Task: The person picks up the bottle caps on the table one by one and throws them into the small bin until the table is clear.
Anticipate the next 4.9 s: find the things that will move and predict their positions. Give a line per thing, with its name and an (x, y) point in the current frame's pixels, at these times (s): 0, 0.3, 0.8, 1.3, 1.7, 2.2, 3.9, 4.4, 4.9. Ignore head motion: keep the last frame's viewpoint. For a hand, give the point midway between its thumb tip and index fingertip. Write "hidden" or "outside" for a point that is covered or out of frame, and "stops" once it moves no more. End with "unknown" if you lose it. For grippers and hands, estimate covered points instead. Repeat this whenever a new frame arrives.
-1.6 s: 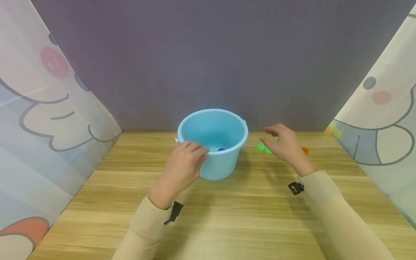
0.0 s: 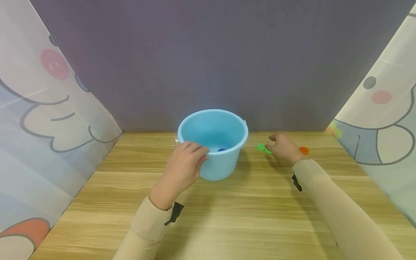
green bottle cap: (268, 151) (269, 150) (268, 148) (268, 149) (267, 148) (266, 147) (255, 143) (253, 143) (252, 140)
right hand: (270, 142) (271, 145) (271, 148) (272, 152) (272, 150) (270, 147) (256, 143) stops

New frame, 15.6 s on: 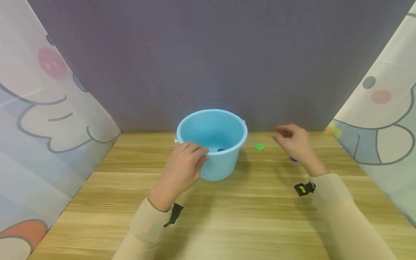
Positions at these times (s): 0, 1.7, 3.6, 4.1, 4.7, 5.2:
blue bottle cap: (294, 159) (294, 159) (294, 153) (292, 152) (285, 150) (278, 149)
right hand: (277, 132) (297, 151) (297, 155) (294, 154) (287, 152) (279, 151)

